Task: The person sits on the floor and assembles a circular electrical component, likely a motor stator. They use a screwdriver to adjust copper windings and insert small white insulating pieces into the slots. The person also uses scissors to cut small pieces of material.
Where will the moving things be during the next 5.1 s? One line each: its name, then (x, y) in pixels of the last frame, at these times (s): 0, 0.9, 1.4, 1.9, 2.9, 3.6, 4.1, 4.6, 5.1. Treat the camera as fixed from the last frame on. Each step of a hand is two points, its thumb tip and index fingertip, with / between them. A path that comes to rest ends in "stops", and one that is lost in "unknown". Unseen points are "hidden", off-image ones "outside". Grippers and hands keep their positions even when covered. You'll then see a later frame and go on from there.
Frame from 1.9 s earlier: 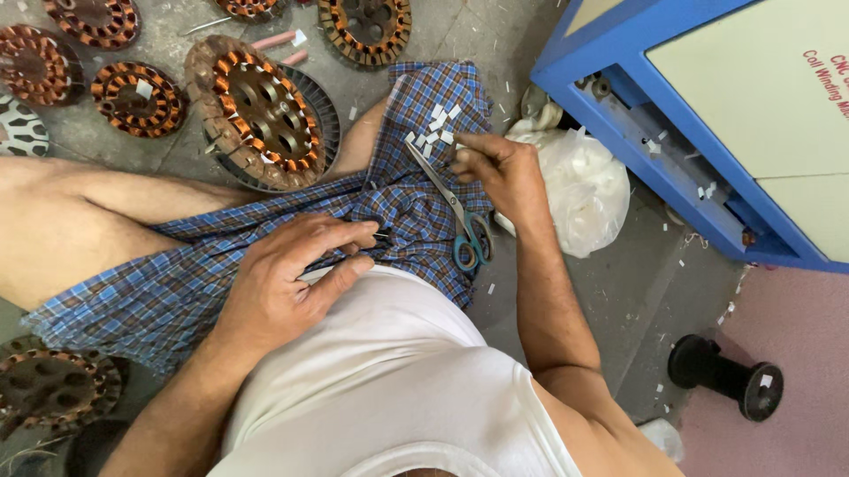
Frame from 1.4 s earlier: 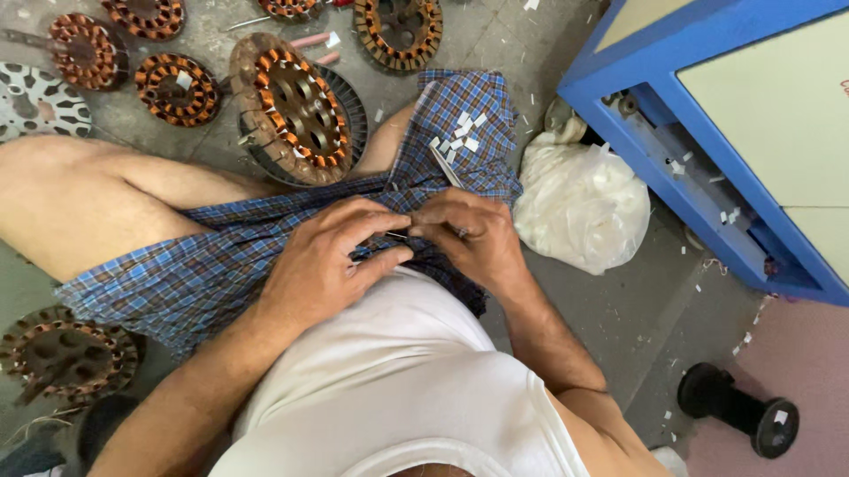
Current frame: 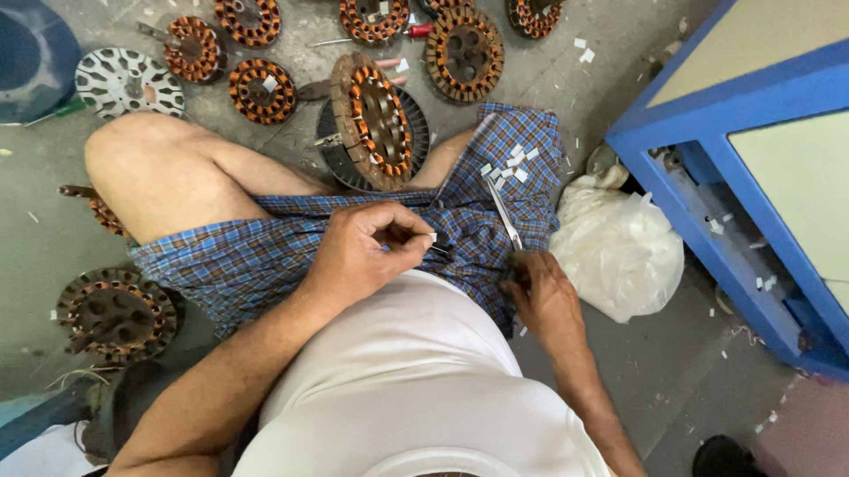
blue-handled scissors: (513, 237) (487, 246) (474, 243) (473, 239) (499, 238) stops
small white insulating piece: (432, 237) (465, 190) (469, 180) (462, 179) (391, 198) (407, 141) (399, 143) (395, 144) (387, 140)
left hand: (427, 241)/(426, 233) (459, 197)/(460, 187) (462, 187)/(459, 183) (458, 188)/(458, 177) (383, 207)/(383, 192) (398, 178)/(355, 62) (395, 183)/(360, 70) (371, 161)/(357, 70) (372, 161)/(355, 71)
right hand: (507, 282)/(515, 258) (482, 319)/(493, 237) (462, 314)/(478, 237) (455, 307)/(474, 231) (404, 207)/(401, 194) (415, 153)/(416, 135) (406, 152)/(407, 135) (404, 156)/(406, 140) (397, 154)/(398, 142)

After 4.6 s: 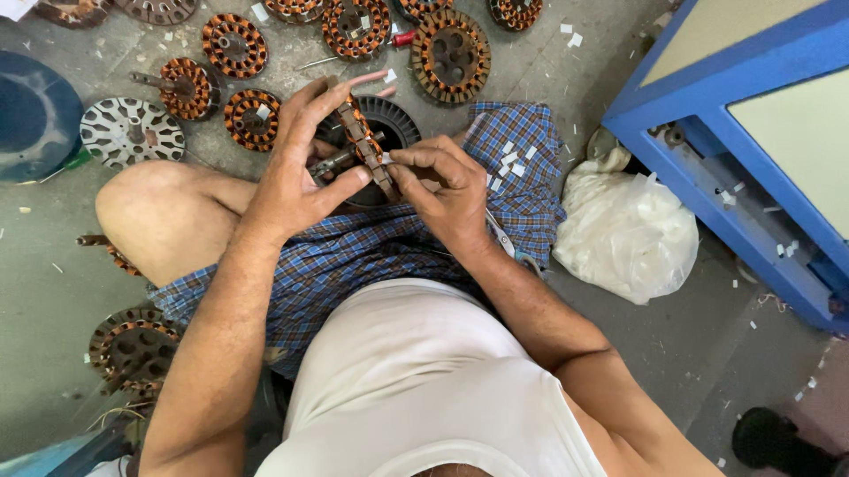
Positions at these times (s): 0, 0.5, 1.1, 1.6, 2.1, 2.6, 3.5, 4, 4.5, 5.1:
large copper-wound stator with shaft: (363, 143) (358, 138) (359, 141) (360, 143) (343, 140) (340, 144) (349, 143) (356, 134) (356, 133) (363, 134)
small white insulating piece: (386, 158) (378, 156) hidden hidden hidden (359, 165) hidden hidden hidden hidden
left hand: (363, 176)/(343, 89) (364, 176)/(341, 90) (364, 170)/(345, 96) (361, 172)/(342, 97) (358, 195)/(313, 91) (357, 197)/(317, 96) (369, 190)/(335, 84) (367, 168)/(341, 68) (362, 160)/(346, 73) (353, 152)/(354, 71)
right hand: (396, 169)/(397, 153) (388, 168)/(388, 157) (389, 174)/(384, 157) (389, 164)/(383, 153) (366, 168)/(359, 157) (368, 167)/(362, 156) (378, 160)/(375, 151) (389, 146)/(392, 139) (386, 151)/(393, 134) (435, 244)/(434, 231)

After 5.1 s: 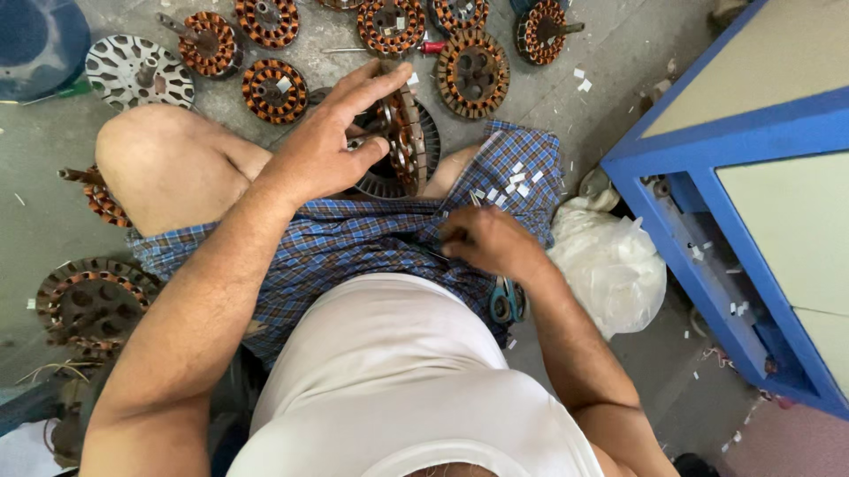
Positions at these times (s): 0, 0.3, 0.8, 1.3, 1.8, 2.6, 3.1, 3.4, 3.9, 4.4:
large copper-wound stator with shaft: (405, 131) (409, 134) (404, 132) (410, 131) (415, 135) (410, 131) (404, 136) (400, 139) (383, 142) (382, 145)
green-handled screwdriver: (427, 253) (427, 253) (442, 234) (510, 199) (478, 193) (424, 178) (514, 180) (495, 181) (450, 201) (441, 206)
left hand: (386, 149)/(405, 71) (399, 165)/(414, 75) (428, 192)/(396, 50) (436, 201)/(425, 74) (428, 180)/(432, 79) (414, 173)/(429, 85) (409, 173)/(415, 95) (399, 176)/(407, 100) (378, 178)/(379, 103) (381, 178)/(383, 108)
right hand: (445, 251)/(445, 237) (444, 273)/(437, 256) (446, 261)/(450, 252) (476, 195)/(496, 185) (451, 176)/(470, 170) (422, 174)/(431, 158) (484, 179)/(509, 165) (456, 176)/(485, 164) (414, 185)/(422, 175) (406, 183)/(411, 171)

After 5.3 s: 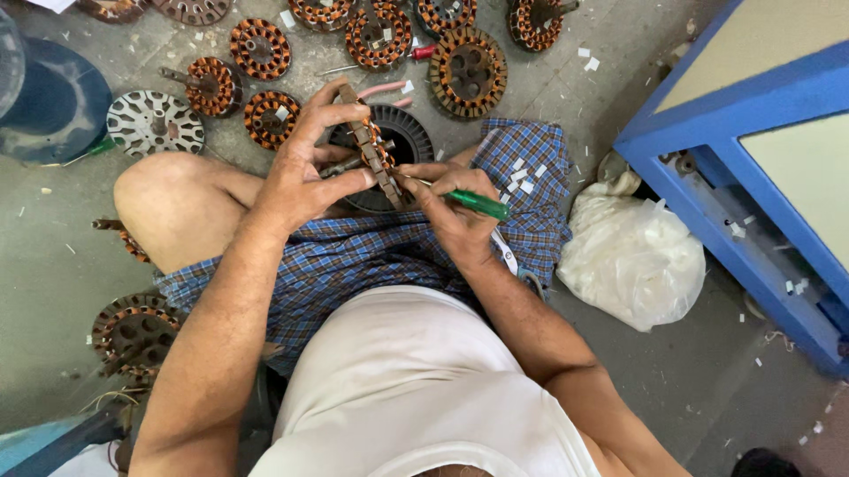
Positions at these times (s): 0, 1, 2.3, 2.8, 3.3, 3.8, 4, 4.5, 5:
green-handled screwdriver: (462, 197) (467, 155) (429, 124) (434, 120) (440, 119) (437, 144) (548, 280) (490, 289) (466, 292)
left hand: (372, 179)/(364, 112) (376, 175)/(375, 92) (413, 202)/(370, 164) (407, 202)/(368, 171) (408, 203)/(368, 173) (406, 204)/(371, 169) (398, 199)/(330, 127) (384, 221)/(313, 109) (397, 211)/(343, 92)
right hand: (416, 186)/(432, 184) (427, 159)/(442, 141) (398, 144)/(413, 113) (405, 139)/(421, 113) (407, 141)/(423, 114) (402, 154)/(421, 129) (466, 260)/(482, 280) (559, 444)/(517, 425) (501, 309)/(472, 285)

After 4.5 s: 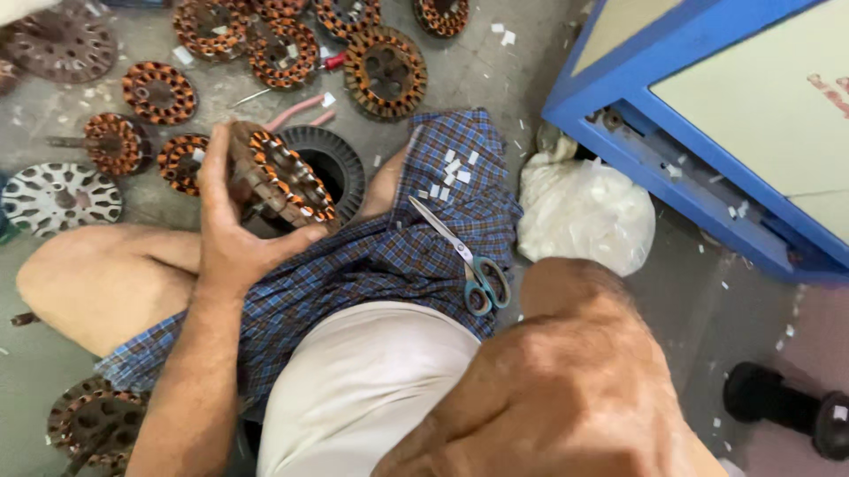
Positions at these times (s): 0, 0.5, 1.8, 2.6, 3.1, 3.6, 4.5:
large copper-wound stator with shaft: (281, 178) (300, 157) (287, 152) stops
blue-handled scissors: (462, 252) (462, 252) (462, 252) (462, 252) (476, 241) (458, 256) (448, 256)
green-handled screwdriver: (447, 284) (433, 286) (425, 283) stops
small white insulating piece: hidden hidden (396, 254) (403, 255) (397, 228) (418, 201) (419, 188)
left hand: (326, 234)/(219, 134) (338, 221)/(245, 110) (393, 271)/(389, 255) (399, 263)/(399, 251) (394, 236)/(397, 226) (411, 208)/(415, 194) (414, 196)/(414, 183)
right hand: (480, 468)/(445, 449) (470, 296)/(438, 277) (407, 260)/(410, 248) (444, 260)/(445, 244) (499, 294)/(490, 241) (469, 323)/(466, 238) (448, 324)/(452, 246)

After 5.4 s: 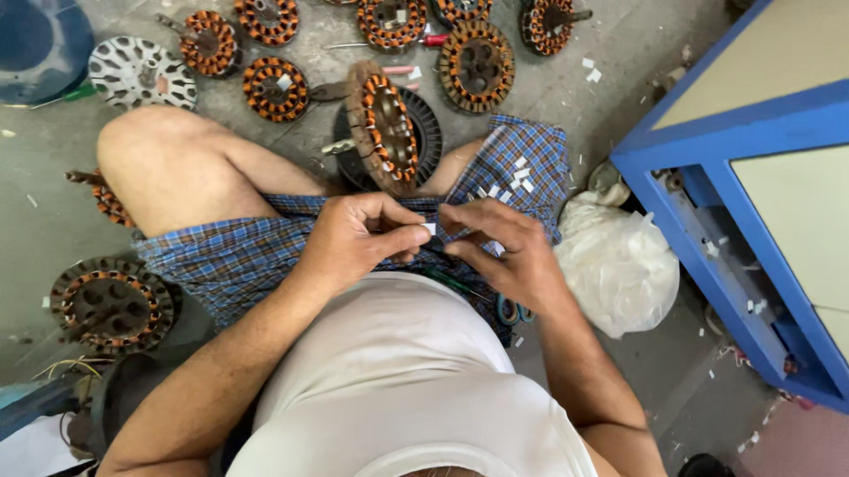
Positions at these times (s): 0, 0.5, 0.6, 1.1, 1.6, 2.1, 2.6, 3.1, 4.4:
small white insulating piece: (428, 229) (412, 174) (407, 167) (413, 153) (409, 153) (403, 151) (399, 151) hidden hidden
left hand: (422, 233)/(419, 229) (396, 215)/(340, 71) (393, 220)/(354, 64) (402, 197)/(369, 70) (385, 183)/(385, 69) (382, 171)/(379, 70) (378, 163)/(381, 72) (381, 160)/(381, 75) (376, 160)/(378, 82)
right hand: (452, 251)/(447, 211) (420, 185)/(418, 166) (413, 178)/(412, 161) (420, 166)/(424, 151) (415, 166)/(419, 150) (409, 163)/(413, 151) (407, 164)/(411, 156) stops

